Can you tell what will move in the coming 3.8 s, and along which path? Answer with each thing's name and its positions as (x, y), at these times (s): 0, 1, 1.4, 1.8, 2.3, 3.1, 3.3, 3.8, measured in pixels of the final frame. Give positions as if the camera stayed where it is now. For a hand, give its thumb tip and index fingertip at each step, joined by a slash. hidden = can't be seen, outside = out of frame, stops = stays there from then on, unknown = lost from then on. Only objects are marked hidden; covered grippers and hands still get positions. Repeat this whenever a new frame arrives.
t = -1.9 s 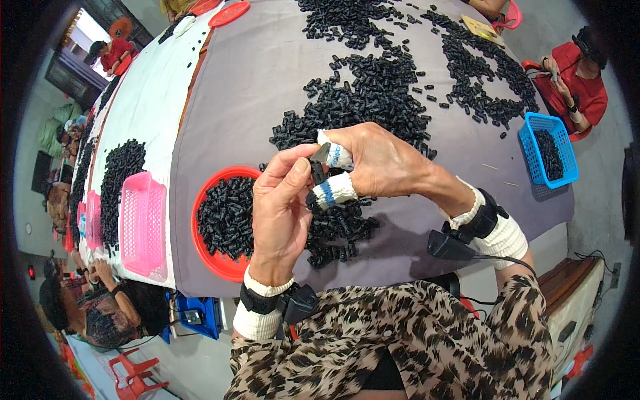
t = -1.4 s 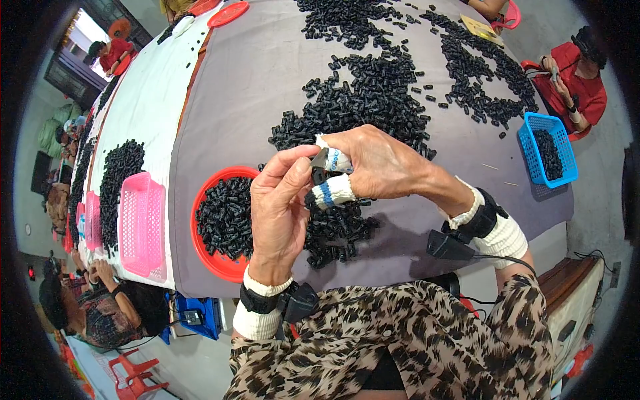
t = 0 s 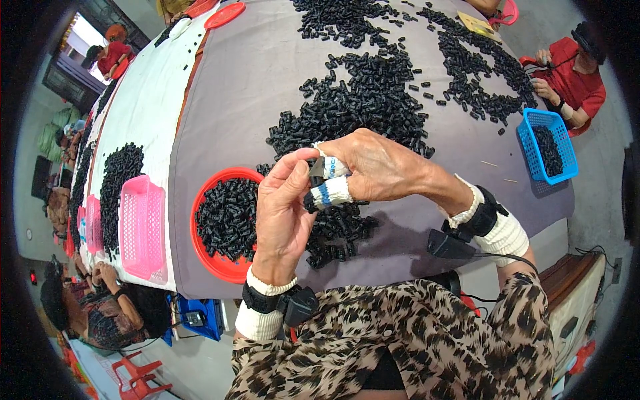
small metal trimming blade: (318, 167) (319, 151) (316, 160) (316, 164) (317, 167) (351, 148) (344, 142) (291, 151)
small black plastic cylinder: (316, 181) (310, 170) (313, 176) (314, 178) (267, 179) hidden hidden hidden
small black plastic cylinder: hidden hidden hidden hidden hidden hidden (310, 175) (278, 170)
left hand: (295, 166)/(310, 150) (291, 157)/(306, 145) (293, 161)/(310, 148) (294, 160)/(309, 150) (248, 171)/(259, 161) (339, 205)/(344, 196) (302, 168)/(309, 161) (256, 166)/(271, 147)
right hand: (322, 191)/(332, 171) (315, 190)/(328, 166) (316, 194)/(330, 172) (324, 188)/(331, 174) (315, 194)/(332, 178) (364, 160)/(365, 158) (350, 158)/(352, 158) (284, 196)/(299, 168)

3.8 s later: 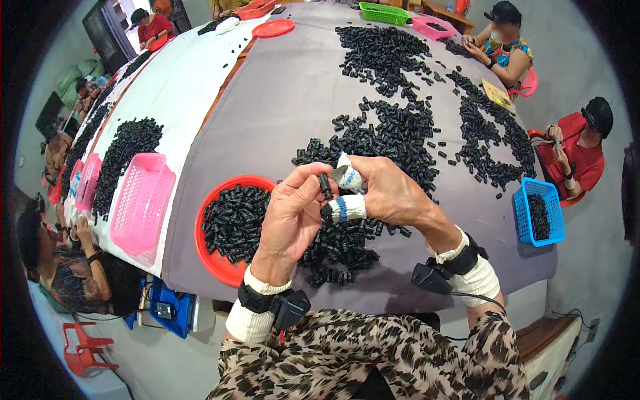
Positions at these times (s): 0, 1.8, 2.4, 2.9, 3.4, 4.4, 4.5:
small metal trimming blade: (339, 173) (349, 175) (358, 170) (351, 182) (344, 185) (350, 188) (351, 184)
small black plastic cylinder: (325, 186) (336, 189) (340, 195) (338, 191) (340, 197) stops
left hand: (307, 178)/(322, 166) (321, 182)/(334, 172) (327, 195)/(333, 179) (327, 186)/(337, 170) (329, 188)/(341, 174) (333, 188)/(343, 176) (334, 186)/(344, 173)
right hand: (327, 209)/(340, 190) (335, 211)/(349, 194) (349, 197)/(357, 188) (347, 214)/(352, 194) stops

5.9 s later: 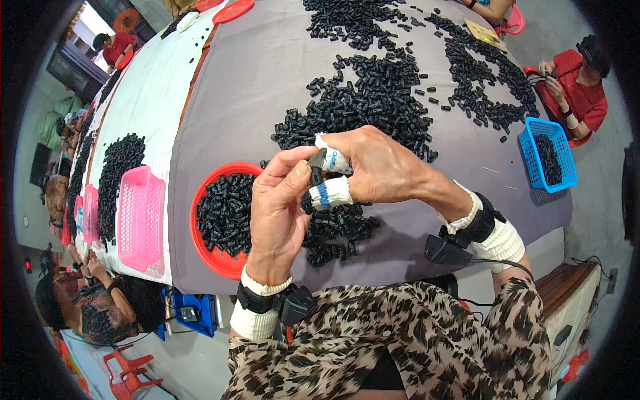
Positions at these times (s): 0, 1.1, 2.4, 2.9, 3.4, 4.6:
small metal trimming blade: (318, 159) (327, 159) (325, 173) (328, 156) (327, 152) (330, 130)
right hand: (316, 195)/(323, 166) (324, 195)/(333, 176) (326, 201)/(333, 181) (322, 193)/(334, 170) (321, 189)/(334, 168) (309, 168)/(325, 157)

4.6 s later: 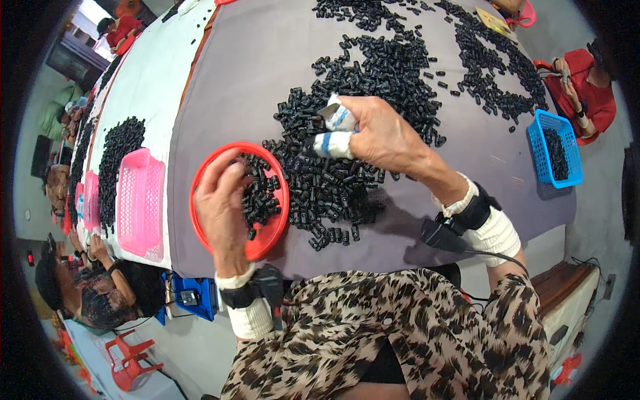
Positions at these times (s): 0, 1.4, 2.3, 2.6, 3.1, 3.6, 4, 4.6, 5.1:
small metal trimming blade: (328, 111) (363, 134) (350, 122) (313, 103) (315, 103) (320, 81) (325, 108) (315, 121) (315, 117)
small black plastic cylinder: hidden hidden hidden (287, 130) (280, 127) (293, 122) (293, 125) (301, 135) (303, 137)
left hand: (225, 174)/(223, 159) (361, 213)/(369, 199) (325, 139)/(330, 142) (261, 115)/(282, 117) (253, 115)/(270, 112) (280, 131)/(291, 111) (270, 121)/(287, 104) (276, 125)/(297, 112) (284, 128)/(300, 114)
right hand: (306, 150)/(322, 139) (371, 151)/(370, 157) (344, 150)/(354, 144) (296, 145)/(304, 126) (288, 142)/(296, 114) (303, 120)/(308, 107) (309, 153)/(322, 125) (310, 164)/(325, 141) (310, 164)/(320, 140)

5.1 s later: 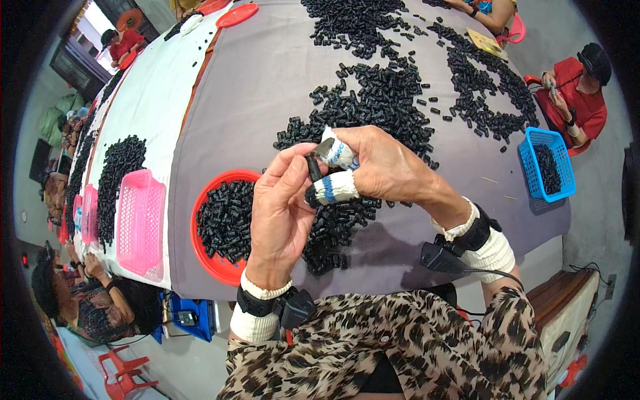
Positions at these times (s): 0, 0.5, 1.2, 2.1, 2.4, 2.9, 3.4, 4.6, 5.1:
small metal trimming blade: (324, 148) (327, 146) (323, 154) (323, 165) (325, 168) (330, 162) (328, 166) (342, 150) (335, 155)
small black plastic cylinder: (313, 168) (314, 167) (314, 174) (320, 181) (323, 183) (324, 180) (327, 183) (325, 169) (325, 169)
left hand: (296, 158)/(310, 145) (300, 160)/(314, 143) (296, 168)/(308, 145) (304, 168)/(316, 148) (307, 171)/(318, 152) (307, 171)/(322, 151) (312, 172)/(322, 153) (315, 166)/(324, 151) (306, 161)/(316, 145)
right hand: (319, 193)/(328, 170) (320, 189)/(334, 168) (316, 194)/(333, 167) (335, 189)/(338, 177) (341, 190)/(338, 182) (332, 197)/(338, 177) (339, 192)/(341, 178) (334, 187)/(345, 168) (327, 187)/(340, 165)

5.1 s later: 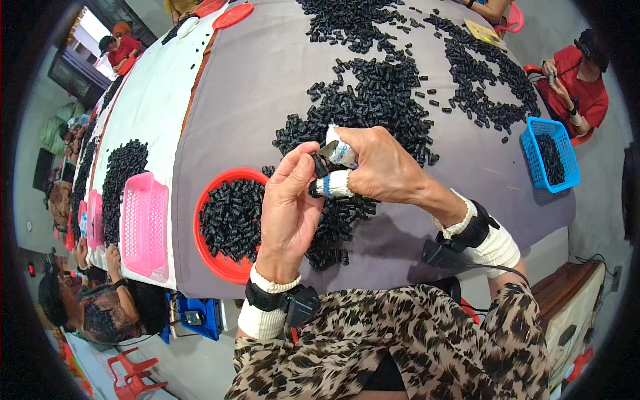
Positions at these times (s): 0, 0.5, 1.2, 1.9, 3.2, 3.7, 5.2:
small metal trimming blade: (328, 150) (319, 153) (318, 159) (323, 153) (317, 160) (319, 163) (322, 153)
small black plastic cylinder: (319, 165) (314, 170) (316, 174) (316, 170) (317, 176) (319, 178) (236, 185)
left hand: (299, 158)/(309, 142) (294, 163)/(306, 144) (300, 163)/(309, 145) (296, 164)/(308, 145) (302, 164)/(312, 149) (304, 164)/(312, 149) (230, 174)/(233, 162)
right hand: (321, 183)/(334, 160) (320, 188)/(330, 171) (329, 187)/(334, 175) (329, 188)/(333, 170) (320, 196)/(331, 173) (320, 196)/(331, 178) (330, 185)/(345, 174)

